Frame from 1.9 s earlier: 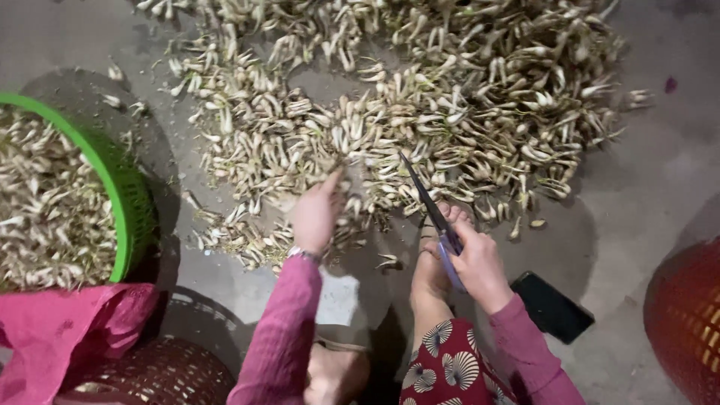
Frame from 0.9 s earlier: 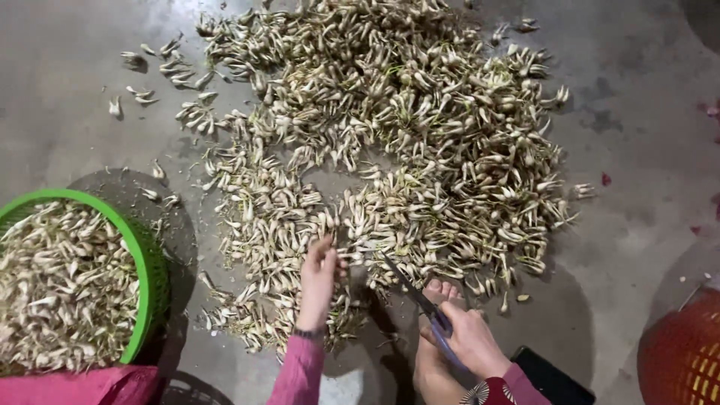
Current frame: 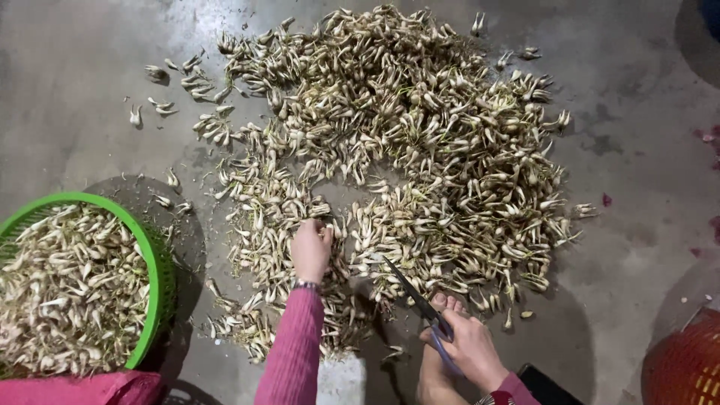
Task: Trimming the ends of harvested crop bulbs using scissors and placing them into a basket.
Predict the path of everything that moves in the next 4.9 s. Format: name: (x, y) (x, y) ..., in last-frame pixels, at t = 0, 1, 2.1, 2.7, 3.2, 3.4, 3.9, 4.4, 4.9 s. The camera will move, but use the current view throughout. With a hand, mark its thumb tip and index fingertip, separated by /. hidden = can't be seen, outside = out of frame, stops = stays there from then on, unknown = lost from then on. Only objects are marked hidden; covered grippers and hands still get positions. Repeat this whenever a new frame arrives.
purple-handled scissors: (431, 315) (416, 325) (433, 312) (446, 314) (435, 318) (442, 319) (444, 317) (434, 317) (428, 320)
small white bulb: (324, 226) (367, 283) hidden hidden hidden hidden hidden hidden hidden
small white bulb: hidden hidden (332, 235) (370, 246) (382, 291) (382, 305) hidden hidden hidden
small white bulb: hidden hidden hidden hidden hidden hidden hidden (326, 256) (368, 275)
left hand: (330, 231)/(322, 233) (371, 287)/(371, 280) (350, 245)/(349, 243) (375, 248)/(375, 240) (381, 300)/(394, 286) (381, 314)/(386, 308) (353, 274)/(360, 264) (331, 260)/(328, 264) (366, 277)/(367, 276)
right hand: (423, 336)/(440, 332) (410, 339)/(416, 340) (426, 330)/(433, 309) (439, 332)/(448, 305) (427, 341)/(436, 307) (434, 339)/(449, 322) (438, 336)/(447, 312) (429, 342)/(450, 339) (424, 347)/(440, 332)

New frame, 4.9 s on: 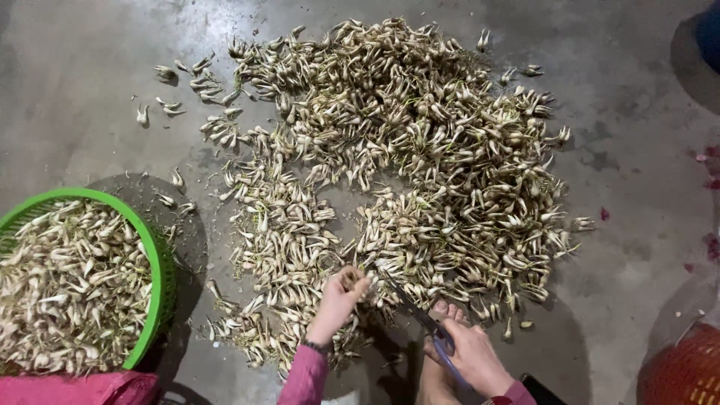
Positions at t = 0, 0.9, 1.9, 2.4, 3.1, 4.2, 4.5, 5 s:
purple-handled scissors: (428, 324) (413, 322) (394, 340) (389, 348) (378, 346) (367, 347) (366, 354) (376, 338)
small white bulb: hidden hidden hidden (302, 329) (315, 341) hidden hidden hidden
right hand: (424, 350)/(439, 336) (409, 347)/(426, 341) (396, 371)/(412, 360) (391, 374)/(401, 359) (375, 373)/(399, 362) (372, 378)/(392, 357) (369, 384)/(389, 363) (375, 365)/(400, 358)

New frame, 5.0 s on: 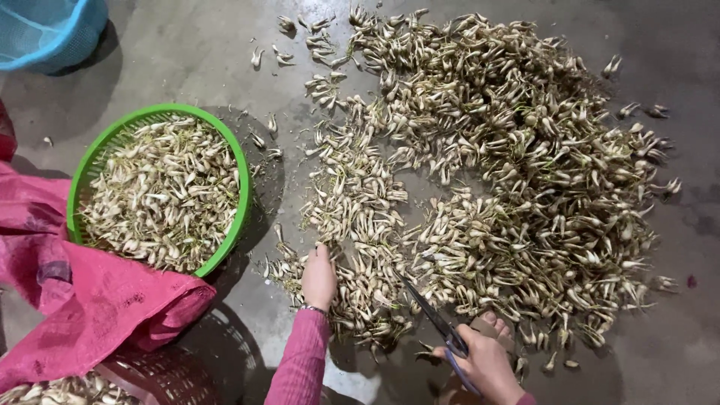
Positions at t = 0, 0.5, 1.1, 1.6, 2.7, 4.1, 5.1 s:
purple-handled scissors: (441, 325) (431, 328) (433, 335) (422, 298) (427, 329) (433, 328) (421, 341)
small white bulb: (319, 246) (366, 282) (359, 323) hidden hidden hidden hidden
small white bulb: hidden hidden hidden hidden hidden (318, 285) (363, 305)
left hand: (329, 256)/(328, 256) (363, 292)/(369, 278) (356, 321)/(360, 318) (317, 287)/(322, 280) (344, 291)/(347, 283) (321, 297)/(327, 292) (369, 311)/(370, 302)
right hand: (435, 349)/(460, 352) (427, 356)/(449, 344) (427, 357)/(452, 354) (422, 319)/(446, 325) (425, 352)/(444, 352) (430, 351)/(453, 356) (423, 368)/(447, 362)

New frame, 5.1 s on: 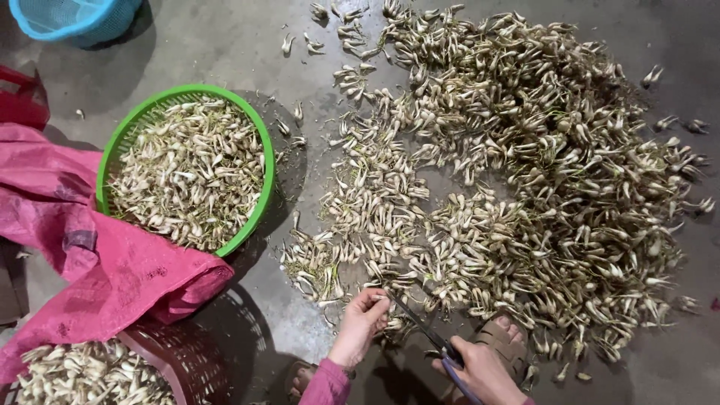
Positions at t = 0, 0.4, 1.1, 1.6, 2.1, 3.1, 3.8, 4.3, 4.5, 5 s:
purple-handled scissors: (434, 339) (440, 338) (458, 333) (455, 329) (452, 327) (443, 337) (462, 337) (459, 332) (458, 335) (453, 339)
small white bulb: hidden hidden hidden hidden (357, 283) (386, 304) hidden hidden hidden hidden
small white bulb: hidden hidden hidden hidden hidden hidden (362, 319) (392, 312) (381, 306) (380, 304)
left hand: (386, 304)/(387, 295) (386, 305)/(391, 296) (377, 314)/(387, 308) (383, 294)/(388, 282) (365, 311)/(366, 292) (388, 312)/(393, 295) (360, 314)/(367, 304) (397, 315)/(394, 312) (382, 313)/(389, 302) (373, 298)/(387, 307)
right hand: (434, 365)/(459, 361) (438, 362)/(459, 355) (450, 351)/(470, 358) (449, 351)/(472, 357) (447, 352)/(469, 357) (435, 359)/(460, 356) (453, 354)/(479, 362) (451, 353)/(476, 362) (449, 354)/(476, 362) (447, 360)/(468, 367)

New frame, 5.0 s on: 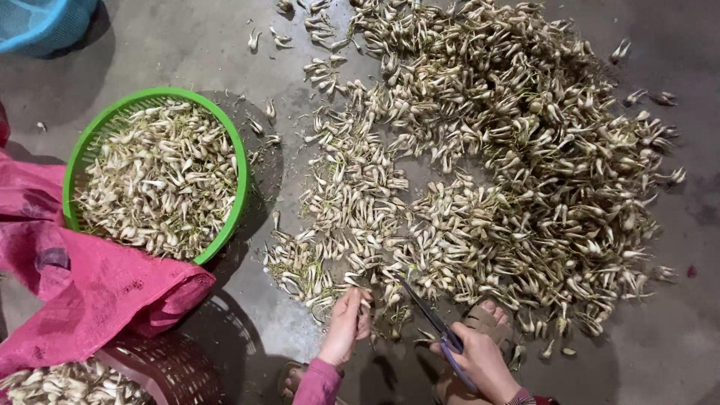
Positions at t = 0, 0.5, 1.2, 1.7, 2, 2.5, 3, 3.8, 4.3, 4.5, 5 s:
purple-handled scissors: (439, 326) (447, 325) (457, 321) (445, 310) (447, 309) (452, 308) (434, 304) (421, 318) (436, 304) (457, 289) (464, 290)
small white bulb: hidden hidden hidden hidden hidden hidden (283, 268) (352, 285) (374, 268) hidden hidden
left hand: (357, 292)/(372, 300) (363, 300)/(371, 296) (418, 291)/(406, 287) outside (269, 300)/(251, 271) (324, 260)/(335, 254) (289, 276)/(289, 267) (355, 295)/(361, 273) (381, 279)/(381, 275) (363, 176)/(367, 166) (340, 237)/(359, 203)
right hand: (434, 348)/(455, 353) (440, 344)/(463, 351) (451, 342)/(463, 341) (444, 336)/(454, 322) unknown

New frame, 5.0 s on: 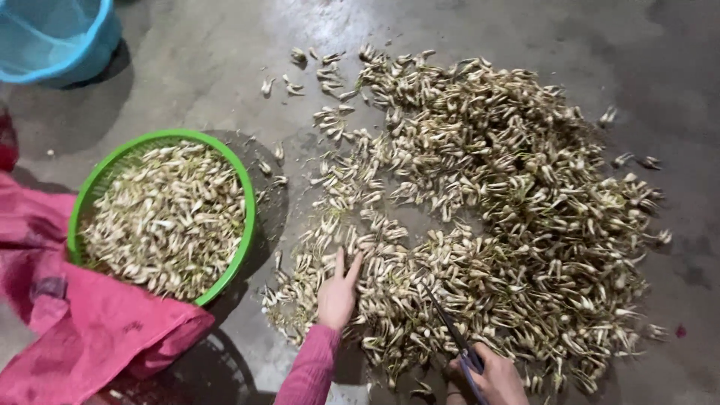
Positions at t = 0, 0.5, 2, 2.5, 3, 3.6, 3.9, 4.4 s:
purple-handled scissors: (459, 341) (456, 338) (466, 344) (452, 356) (439, 347) (448, 347) (448, 346) (442, 346)
small white bulb: hidden hidden (391, 244) (377, 265) (401, 304) hidden hidden hidden
small white bulb: hidden hidden hidden hidden hidden hidden (350, 239) (395, 292)
left hand: (339, 284)/(359, 251) (365, 249)/(362, 244) (403, 249)/(392, 250) (377, 270)/(380, 259) (396, 305)/(402, 293) (353, 257)/(349, 260) (359, 256)/(356, 251) (390, 297)/(395, 285)
right hand: (454, 367)/(472, 367) (447, 362)/(459, 359) (455, 359)/(473, 369) (441, 366)/(459, 378) (432, 369)/(451, 352) (440, 367)/(458, 370) (441, 364)/(459, 370) (436, 370)/(454, 349)

